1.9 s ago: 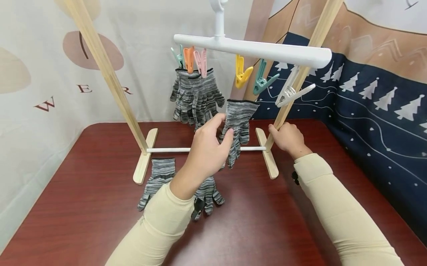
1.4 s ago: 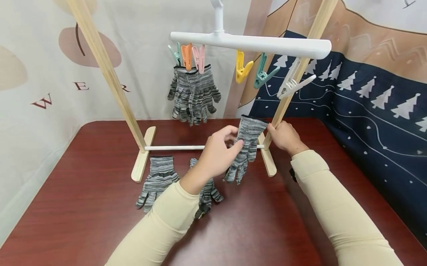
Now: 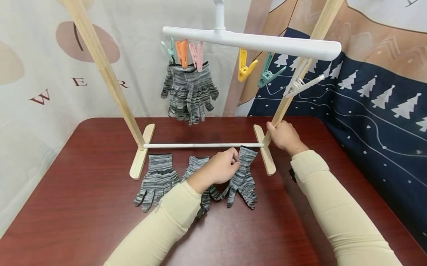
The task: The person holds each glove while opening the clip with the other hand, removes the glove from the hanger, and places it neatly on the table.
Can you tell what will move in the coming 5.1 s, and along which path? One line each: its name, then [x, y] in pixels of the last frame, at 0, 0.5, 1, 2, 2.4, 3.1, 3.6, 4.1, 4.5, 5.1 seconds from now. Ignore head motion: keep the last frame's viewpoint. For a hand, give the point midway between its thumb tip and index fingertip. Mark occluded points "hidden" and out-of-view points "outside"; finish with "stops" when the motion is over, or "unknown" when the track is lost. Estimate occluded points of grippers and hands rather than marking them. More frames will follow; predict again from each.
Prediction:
grey striped knit glove: [243, 179] [243, 180] [243, 182] [235, 187] stops
grey striped knit glove: [199, 90] [199, 90] [199, 90] [199, 90] [199, 90] [199, 90] [199, 90] [199, 99] [197, 104] [195, 107]
left hand: [234, 163] [233, 164] [231, 167] [228, 155] [220, 137] [182, 99] [186, 87] [187, 89] [186, 103] [184, 107]

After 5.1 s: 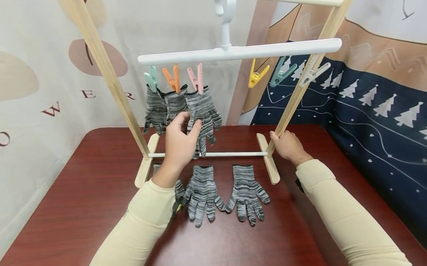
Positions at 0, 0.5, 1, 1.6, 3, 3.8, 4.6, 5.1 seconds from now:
grey striped knit glove: [204, 117] [205, 119] [205, 122] [204, 125] [207, 129] [208, 132] [209, 132] [204, 130]
pink clothes clip: [197, 78] [197, 78] [197, 78] [197, 78] [199, 86] [202, 85] [200, 70] [200, 70]
right hand: [267, 138] [267, 139] [262, 137] [206, 86] [186, 75] [191, 74] [241, 117] [262, 148]

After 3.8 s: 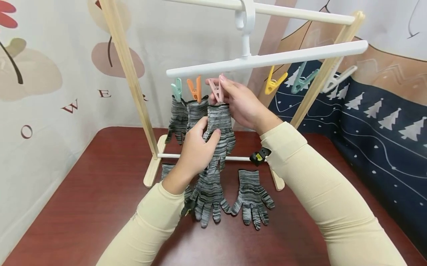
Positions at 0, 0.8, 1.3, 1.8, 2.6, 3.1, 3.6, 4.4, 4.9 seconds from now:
grey striped knit glove: [221, 134] [222, 135] [216, 132] [220, 133] [207, 142] [153, 158] [141, 162] [140, 167] [133, 169]
pink clothes clip: [217, 90] [219, 78] stops
left hand: [210, 120] [210, 121] [209, 121] [206, 120] [180, 133] [132, 147] [125, 149] [125, 152] [119, 145]
right hand: [207, 79] [251, 122] [269, 153] [270, 149] stops

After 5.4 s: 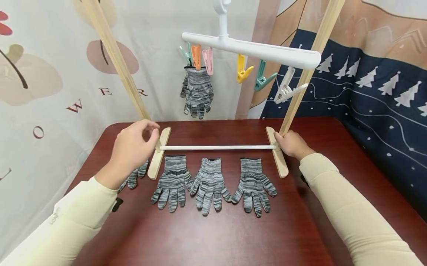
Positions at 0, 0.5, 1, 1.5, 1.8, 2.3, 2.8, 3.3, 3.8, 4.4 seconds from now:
grey striped knit glove: [199, 92] [199, 92] [199, 92] [203, 96] [196, 99] [188, 109] [183, 117] [180, 121] stops
left hand: [150, 128] [176, 101] [182, 84] [194, 85] [194, 90] [187, 99] [183, 109] [182, 111] [183, 111] [186, 112]
right hand: [271, 136] [271, 138] [271, 139] [271, 137] [270, 138] [271, 138] [271, 137] [271, 137] [271, 144] [205, 106]

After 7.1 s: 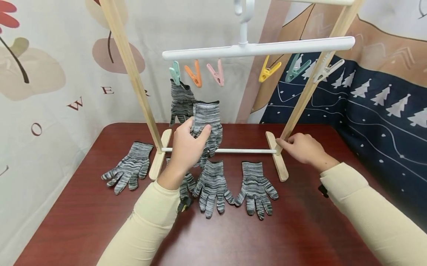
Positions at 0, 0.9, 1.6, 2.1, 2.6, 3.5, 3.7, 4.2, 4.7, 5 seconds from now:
grey striped knit glove: [207, 130] [212, 133] [189, 146] [153, 184] [139, 209] [135, 220] stops
left hand: [201, 120] [207, 125] [182, 137] [148, 171] [131, 195] [127, 207] [127, 195] [171, 128] [180, 79] [181, 58]
right hand: [277, 145] [276, 135] stops

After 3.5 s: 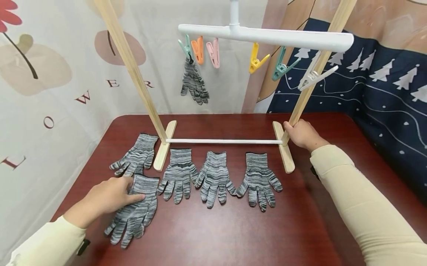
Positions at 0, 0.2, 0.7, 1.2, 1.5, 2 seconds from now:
mint green clothes clip: [185, 47] [185, 47] [185, 47] [185, 47] [185, 47] [195, 41]
left hand: [131, 196] [130, 185] [169, 121] [177, 70] [178, 48] [185, 40]

